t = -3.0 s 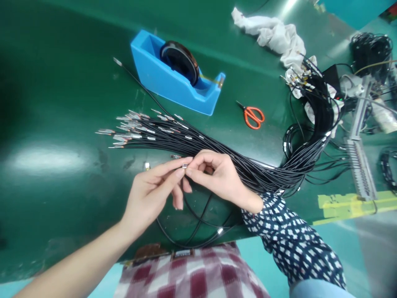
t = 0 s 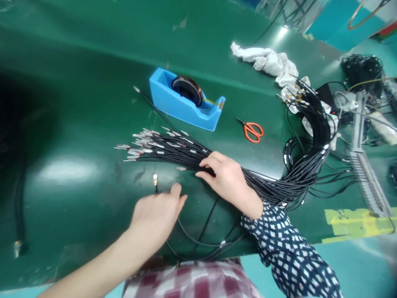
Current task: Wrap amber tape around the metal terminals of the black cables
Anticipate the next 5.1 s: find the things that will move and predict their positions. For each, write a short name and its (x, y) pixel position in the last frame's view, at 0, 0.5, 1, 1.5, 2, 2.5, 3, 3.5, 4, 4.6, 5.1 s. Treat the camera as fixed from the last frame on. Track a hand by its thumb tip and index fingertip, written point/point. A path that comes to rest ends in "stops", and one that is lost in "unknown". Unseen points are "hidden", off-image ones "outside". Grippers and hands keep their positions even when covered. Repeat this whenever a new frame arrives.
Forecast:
black cable with metal terminal: (186, 233) (180, 263) (181, 256) stops
black cable with metal terminal: hidden hidden (173, 191) (191, 236) (195, 234) (190, 233) (191, 232) (192, 237) (190, 237) (188, 226) (186, 224)
strip of amber tape: hidden hidden hidden hidden hidden hidden hidden hidden hidden (199, 174) (189, 184)
left hand: (181, 195)/(177, 195) (161, 231)/(164, 239) (159, 179)/(169, 170) (191, 189)/(199, 193) (197, 181)/(203, 187) (191, 182)/(199, 188) (192, 181)/(199, 188) (193, 185)/(199, 189) (189, 183)/(197, 186) (184, 179)/(188, 177) (189, 183)/(186, 188)
right hand: (200, 172)/(202, 166) (207, 166)/(206, 167) (212, 209)/(211, 210) (207, 191)/(206, 196) (225, 100)/(222, 102) (220, 103)/(221, 107) (225, 107)/(228, 111) (224, 109)/(227, 113) (224, 108)/(226, 111) (202, 168)/(198, 173) (192, 178)/(190, 185)

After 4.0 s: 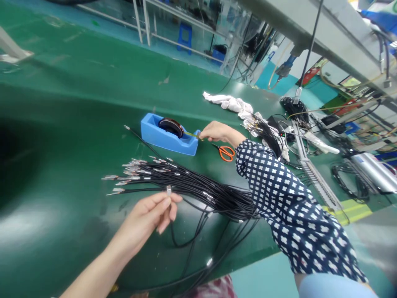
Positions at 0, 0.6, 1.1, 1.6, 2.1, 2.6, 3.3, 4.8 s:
black cable with metal terminal: (176, 245) (174, 237) (172, 236) (174, 235) (172, 233) (172, 233) (172, 233) (176, 230)
strip of amber tape: hidden (181, 189) (174, 199) (170, 195) (168, 194) (169, 195) (168, 195) (173, 200)
left hand: (174, 196)/(180, 200) (169, 196)/(172, 195) (174, 199)/(171, 204) (169, 193)/(167, 198) (170, 197)/(171, 182) (170, 199)/(174, 181) (171, 200)/(174, 182) (175, 201)/(174, 209)
right hand: (199, 137)/(201, 139) (184, 184)/(181, 189) (176, 194)/(175, 200) (171, 198)/(172, 196) (170, 193)/(171, 194) (170, 192)/(172, 193) (169, 192)/(172, 193) (170, 198)/(174, 197)

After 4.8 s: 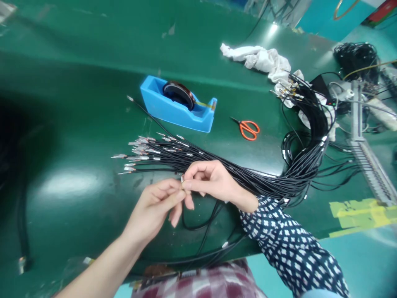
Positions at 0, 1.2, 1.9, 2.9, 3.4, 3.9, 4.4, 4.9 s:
black cable with metal terminal: (188, 228) (205, 223) (174, 237) stops
black cable with metal terminal: (155, 170) (155, 170) (155, 170) (170, 178) (173, 195) (190, 243) (186, 239) (183, 239)
strip of amber tape: (184, 189) (193, 216) hidden hidden hidden hidden hidden hidden
left hand: (188, 190)/(187, 199) (195, 217)/(197, 221) (149, 216)/(143, 197) (153, 179)/(163, 170) (177, 189)/(182, 195) (200, 202)/(199, 207) (193, 180)/(194, 186) (191, 182)/(194, 188)
right hand: (180, 189)/(185, 185) (190, 219)/(191, 212) (197, 174)/(198, 168) (204, 176)/(201, 175) (193, 235)/(189, 223) (186, 180)/(190, 182) (213, 98)/(211, 103) (211, 104)/(213, 108)

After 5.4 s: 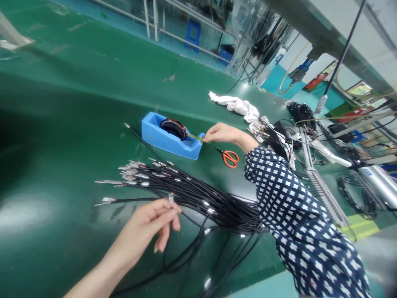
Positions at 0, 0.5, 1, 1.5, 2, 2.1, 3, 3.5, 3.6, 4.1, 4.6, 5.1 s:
black cable with metal terminal: (167, 269) (167, 270) (164, 261) (165, 258) (165, 256) (166, 257) (165, 253) (163, 255) (164, 254) (166, 253) (171, 251) (178, 249)
strip of amber tape: hidden (202, 155) (177, 206) (173, 204) (173, 206) (174, 207) (174, 207) (173, 206) (173, 206) (173, 206) (173, 210) (176, 213)
left hand: (178, 207)/(179, 214) (178, 207)/(178, 213) (176, 207)/(173, 208) (169, 202)/(166, 210) (173, 209)/(175, 192) (175, 211)/(177, 193) (175, 213)/(179, 195) (172, 206)/(178, 197) (171, 206)/(177, 196) (178, 211)/(171, 214) (177, 212)/(172, 219) (179, 216)/(175, 225)
right hand: (205, 140)/(206, 143) (205, 155)/(205, 156) (179, 199)/(177, 208) (179, 195)/(173, 199) (177, 206)/(178, 206) (176, 207)/(177, 208) (177, 204)/(178, 207) (173, 207)/(177, 209) (174, 207)/(178, 209) (175, 206)/(177, 207) (175, 208)/(176, 208) (176, 213)/(178, 212)

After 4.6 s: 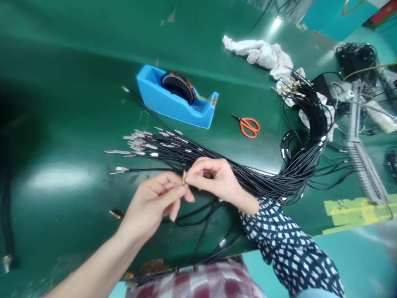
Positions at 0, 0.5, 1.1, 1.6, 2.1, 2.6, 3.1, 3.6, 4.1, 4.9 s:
black cable with metal terminal: (183, 225) (190, 224) (186, 225) (190, 229) (190, 219) (190, 211) stops
black cable with metal terminal: (148, 170) (148, 170) (148, 170) (148, 170) (148, 170) (165, 177) (185, 246) (190, 244) (187, 234) (187, 237)
right hand: (185, 181)/(186, 180) (186, 187)/(190, 185) (185, 185)/(187, 185) (186, 185)/(187, 183) (194, 178)/(194, 175) (197, 195)/(202, 195) (199, 197)/(200, 203) (201, 149)/(200, 152) (209, 99)/(209, 102) (218, 103)/(220, 106)

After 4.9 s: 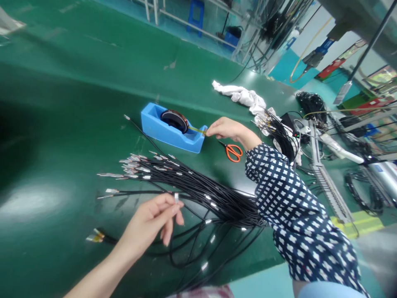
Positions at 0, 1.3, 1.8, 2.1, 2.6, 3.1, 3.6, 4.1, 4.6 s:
black cable with metal terminal: (173, 262) (172, 254) stops
left hand: (181, 203)/(179, 211) (176, 203)/(173, 212) (175, 205)/(174, 212) (174, 206)/(173, 209) (174, 206)/(173, 212) (171, 202)/(169, 208) (177, 207)/(178, 192) (176, 209)/(179, 194) (175, 210)/(178, 195)
right hand: (207, 134)/(208, 136) (184, 196)/(178, 203) (184, 197)/(180, 206) (185, 195)/(179, 203) (183, 198)/(178, 205) (178, 200)/(176, 197) (180, 202)/(181, 203) stops

